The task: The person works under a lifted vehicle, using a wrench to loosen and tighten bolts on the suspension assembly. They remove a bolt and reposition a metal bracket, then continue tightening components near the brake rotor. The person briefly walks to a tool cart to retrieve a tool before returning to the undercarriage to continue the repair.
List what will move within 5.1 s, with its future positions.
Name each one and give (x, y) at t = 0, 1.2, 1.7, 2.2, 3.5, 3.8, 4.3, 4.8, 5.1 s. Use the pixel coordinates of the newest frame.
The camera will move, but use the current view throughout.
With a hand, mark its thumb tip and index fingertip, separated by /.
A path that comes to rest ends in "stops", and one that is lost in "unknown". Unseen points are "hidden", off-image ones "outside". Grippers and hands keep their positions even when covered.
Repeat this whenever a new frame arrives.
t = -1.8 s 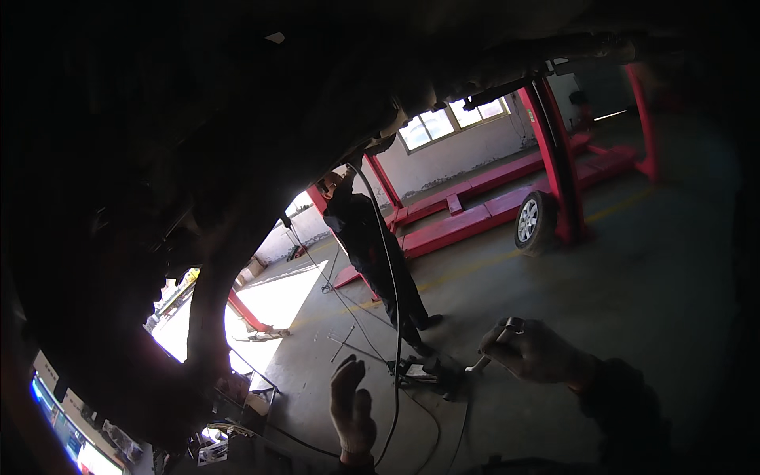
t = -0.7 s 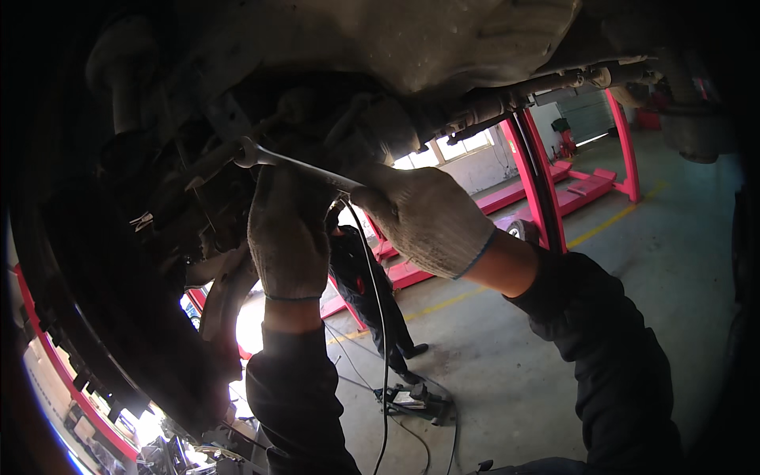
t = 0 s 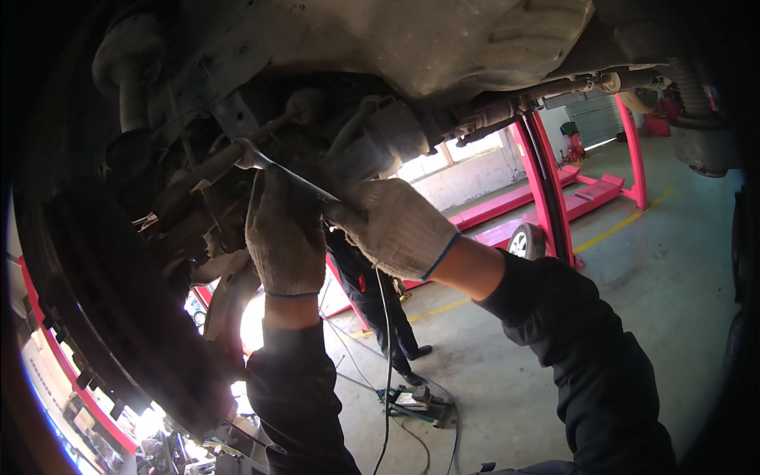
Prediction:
silver combination wrench: (316, 190) (313, 221) (307, 232) (301, 226) (347, 188) (340, 148) (330, 173) (283, 230) (328, 220)
left hand: (306, 200)/(288, 157) (279, 168)/(291, 172) (273, 163)/(290, 167) (275, 168)/(297, 170) (334, 182)/(317, 157) (315, 145)/(316, 138) (312, 156)/(301, 134) (276, 172)/(272, 167) (312, 180)/(306, 170)
right hand: (335, 222)/(328, 200) (411, 171)/(415, 116) (358, 222)/(354, 156) (487, 207)/(478, 127) (396, 233)/(389, 228) (398, 164)/(402, 166) (384, 203)/(367, 187) (294, 265)/(297, 259) (352, 246)/(354, 245)

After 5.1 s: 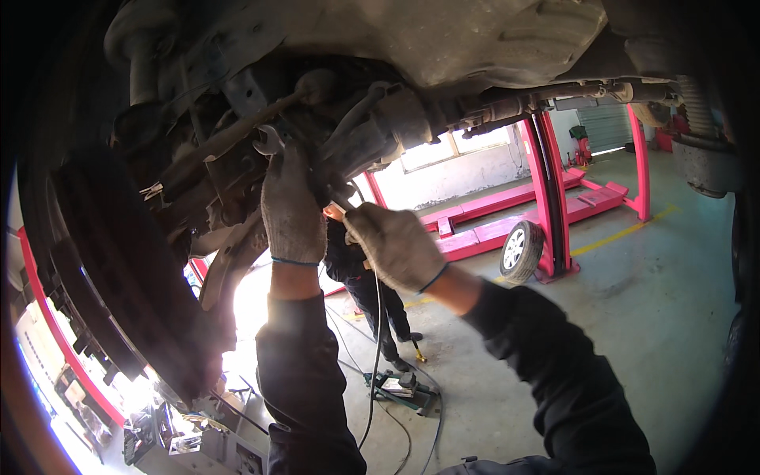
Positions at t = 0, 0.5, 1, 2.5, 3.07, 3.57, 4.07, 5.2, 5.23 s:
silver combination wrench: (328, 199) (344, 124) (330, 151) (324, 181) (327, 245) (381, 352) (414, 401) outside outside
left hand: (315, 159)/(309, 149) (343, 128)/(310, 110) (331, 145)/(314, 114) (324, 156)/(314, 137) (317, 208)/(331, 215) (382, 321)/(390, 320) (400, 357)/(393, 345) outside outside
right hand: (348, 227)/(351, 226) (370, 146)/(391, 160) (366, 197)/(360, 182) (343, 207)/(352, 209) (344, 284)/(337, 267) (404, 370)/(405, 375) (433, 420)/(435, 432) (434, 473)/outside (440, 474)/outside

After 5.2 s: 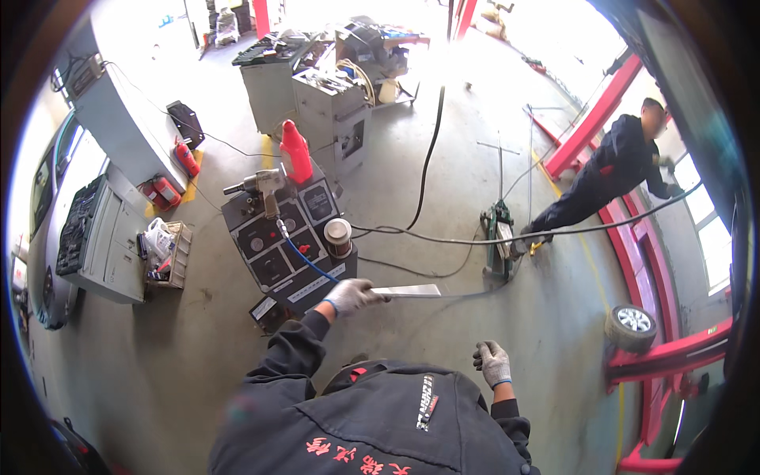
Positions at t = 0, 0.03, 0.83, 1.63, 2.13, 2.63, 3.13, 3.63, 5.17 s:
left hand: (389, 304)/(382, 300) (375, 293)/(368, 292) (334, 242)/(331, 248) (365, 316)/(357, 307) (407, 329)/(400, 324) (438, 326)/(436, 322) (552, 287)/(549, 278) (550, 291)/(544, 289) (489, 246)/(487, 251)
right hand: (481, 345)/(476, 348) (480, 349)/(475, 352) (456, 432)/(451, 436) (463, 419)/(453, 424) (468, 436)/(462, 439) (514, 424)/(511, 429) (549, 398)/(540, 405) (559, 393)/(557, 398) (543, 202)/(544, 207)

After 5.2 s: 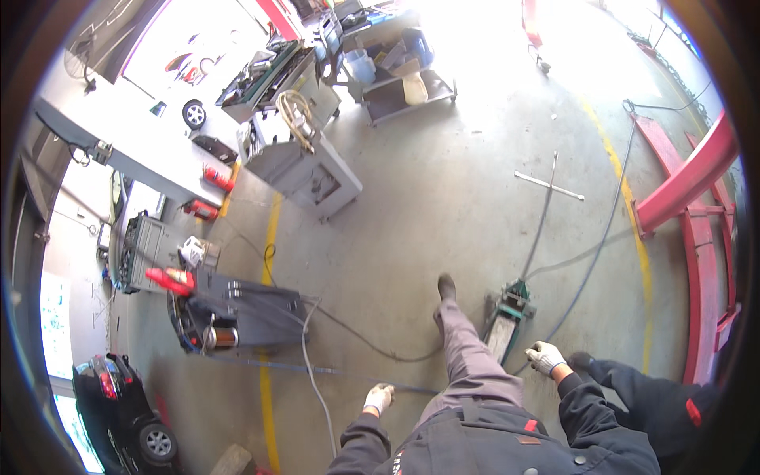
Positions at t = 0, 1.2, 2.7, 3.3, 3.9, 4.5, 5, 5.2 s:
dark long-handled pliers: hidden hidden hidden hidden (429, 3) (442, 16) (468, 47) (488, 76)
left hand: (392, 387)/(393, 388) (320, 161)/(324, 163) (365, 96)/(366, 98) (378, 62)/(377, 70) (379, 71)/(379, 76) (384, 10)/(370, 9) (406, 54)/(403, 56) (464, 81)/(466, 90)
right hand: (527, 352)/(531, 357) outside outside (429, 18)/(433, 19) (430, 3)/(434, 5) (391, 4)/(386, 9) (361, 25)/(367, 36) (377, 42)/(384, 57)

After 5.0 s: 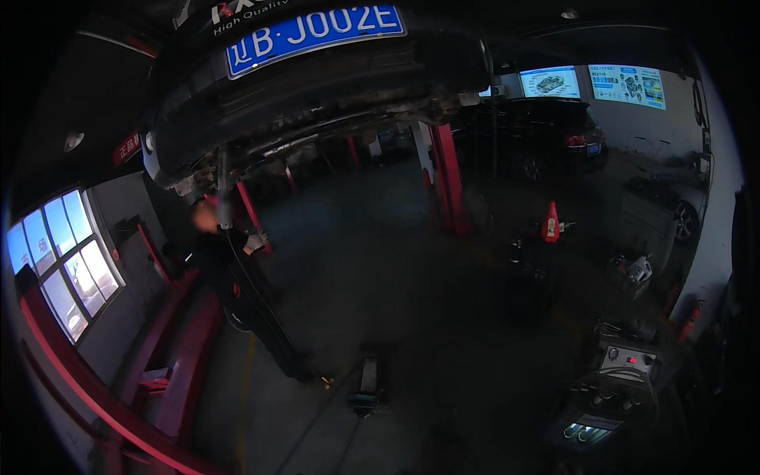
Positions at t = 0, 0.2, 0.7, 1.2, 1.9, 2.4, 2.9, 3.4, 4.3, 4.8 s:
dark long-handled pliers: (369, 454) (348, 381) (345, 330) (339, 341) hidden hidden hidden hidden hidden hidden
left hand: (451, 435)/(451, 427) (370, 380)/(370, 377) (356, 323)/(356, 329) (344, 323)/(345, 326) (338, 302)/(340, 304) (358, 274)/(357, 278) (371, 240)/(374, 241) (405, 208)/(403, 208) (450, 174)/(449, 175) (434, 177)/(433, 179)
right hand: (554, 465)/(538, 463) (502, 442)/(492, 442) (479, 359)/(476, 366) (413, 309)/(411, 310) (373, 292)/(379, 293) (452, 244)/(455, 246) (429, 251)/(435, 256) (397, 217)/(406, 222) (440, 183)/(449, 188) (431, 183)/(435, 188)

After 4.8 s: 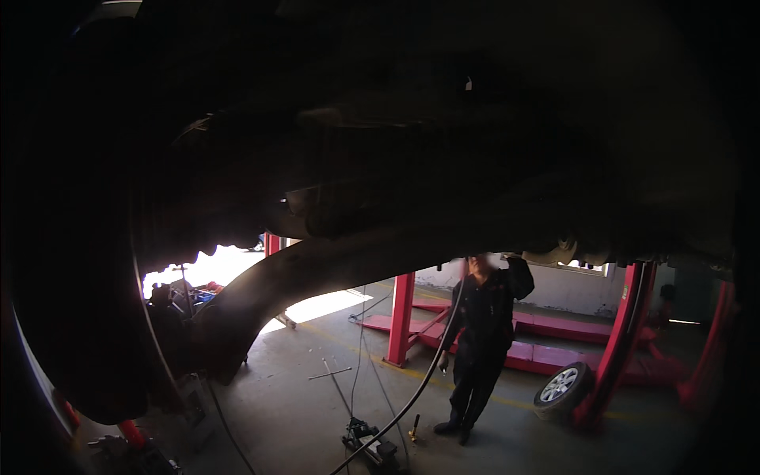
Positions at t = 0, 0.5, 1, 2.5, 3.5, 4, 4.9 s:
dark long-handled pliers: hidden hidden hidden (435, 400) (389, 395) (394, 418) (472, 361)
left hand: outside outside outside (411, 436)/(442, 339) (285, 474)/(357, 376) outside/(375, 393) outside/(451, 390)
right hand: outside outside outside outside/(389, 416) outside/(356, 445) outside (571, 380)/(499, 419)

